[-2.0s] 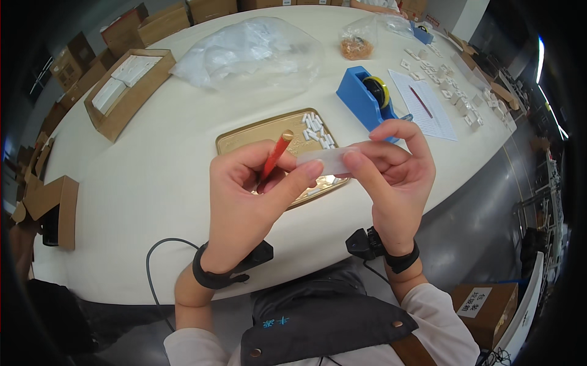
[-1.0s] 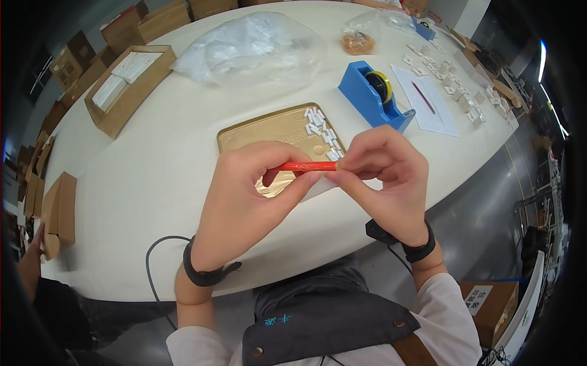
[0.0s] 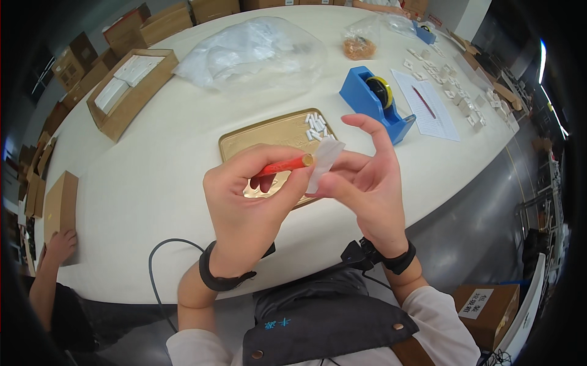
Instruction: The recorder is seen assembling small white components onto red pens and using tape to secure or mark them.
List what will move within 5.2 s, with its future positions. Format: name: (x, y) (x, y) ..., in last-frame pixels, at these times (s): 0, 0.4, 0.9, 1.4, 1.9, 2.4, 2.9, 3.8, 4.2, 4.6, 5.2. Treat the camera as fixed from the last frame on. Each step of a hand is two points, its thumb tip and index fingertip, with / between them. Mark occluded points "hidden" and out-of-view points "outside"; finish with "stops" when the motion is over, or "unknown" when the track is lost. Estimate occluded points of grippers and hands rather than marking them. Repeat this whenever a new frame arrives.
red pencil: (279, 167) (271, 167) (267, 164) (313, 168) (319, 169) (317, 175) (322, 184) (322, 189) (322, 189) (318, 182) (317, 178)
small white paper strip: (324, 164) (323, 160) (331, 158) (339, 183) (344, 188) (342, 194) (340, 205) (346, 180) (343, 188) (339, 177) (336, 173)
left hand: (303, 171)/(298, 160) (308, 163)/(300, 156) (303, 159)/(296, 148) (306, 171)/(319, 144) (307, 176)/(323, 160) (304, 179)/(317, 169) (309, 190)/(320, 184) (320, 198)/(331, 180) (321, 195)/(333, 182) (325, 188)/(329, 175) (323, 182)/(323, 172)
right hand: (325, 170)/(349, 119) (313, 186)/(318, 145) (337, 158)/(335, 143) (344, 183)/(337, 151) (348, 189)/(342, 152) (356, 183)/(350, 147) (355, 192)/(351, 192) (348, 185)/(368, 165) (344, 191)/(385, 149) (342, 190)/(384, 143) (341, 181)/(378, 141)

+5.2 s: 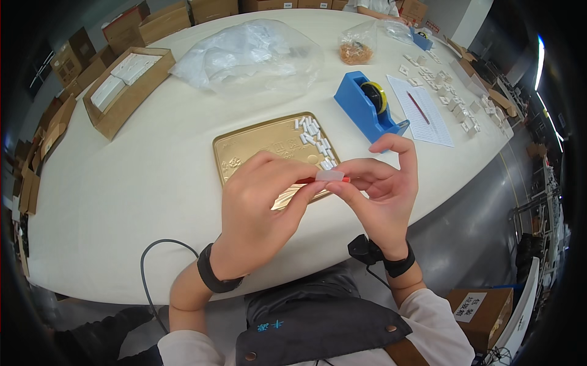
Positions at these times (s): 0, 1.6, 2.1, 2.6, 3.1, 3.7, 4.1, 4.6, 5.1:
right hand: (334, 184)/(372, 145) (361, 178)/(382, 138) (404, 121)/(405, 121) (405, 121)/(403, 122) (410, 118)/(408, 121) (405, 125)/(411, 132) (408, 125)/(405, 133) (411, 129)/(406, 131) (400, 141)/(398, 145)

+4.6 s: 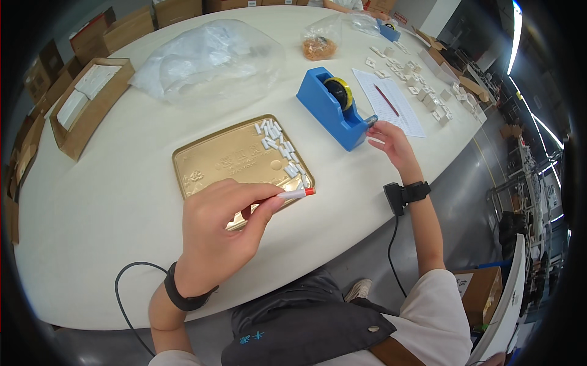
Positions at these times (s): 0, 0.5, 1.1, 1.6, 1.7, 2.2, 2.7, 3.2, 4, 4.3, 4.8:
red pencil: (274, 197) (269, 195) (272, 202) (270, 203) (270, 203) (270, 202) (270, 200) (266, 191) (254, 203) (246, 200) (234, 191)
small white paper strip: (293, 194) (289, 191) (284, 198) (280, 199) (280, 199) (279, 198) (278, 196) (276, 185) (273, 190) (276, 190) (286, 178)
left hand: (277, 201)/(276, 196) (272, 196)/(273, 191) (270, 204)/(271, 202) (267, 206)/(268, 205) (267, 206)/(267, 206) (267, 206)/(266, 204) (266, 206)/(266, 203) (258, 201)/(259, 200) (260, 199)/(261, 194) (257, 196)/(246, 145) (219, 192)/(219, 143)
right hand: (380, 124)/(375, 126) (369, 137)/(367, 142) (301, 206)/(299, 200) (296, 201)/(292, 197) (297, 201)/(293, 197) (292, 199)/(294, 195) (290, 199)/(293, 195) (293, 188)/(306, 181) (299, 199)/(287, 182) (282, 198)/(276, 181) (279, 184)/(273, 170)

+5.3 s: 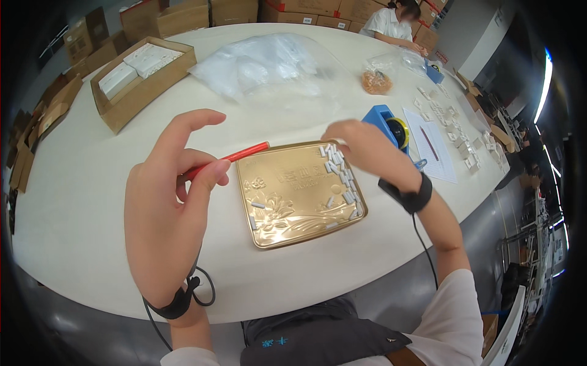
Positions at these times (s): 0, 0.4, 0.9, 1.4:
red pencil: (227, 160) (214, 105) (255, 41) (246, 50)
large clear plastic bag of white papers: (269, 75) (272, 67) (277, 55) (277, 65)
left hand: (215, 164)/(216, 123) (222, 120)/(208, 103) (251, 49)/(246, 45) (250, 55)/(246, 52)
right hand: (338, 148)/(328, 137) (303, 77)/(302, 75) (280, 69)/(285, 66) (253, 95)/(255, 80)

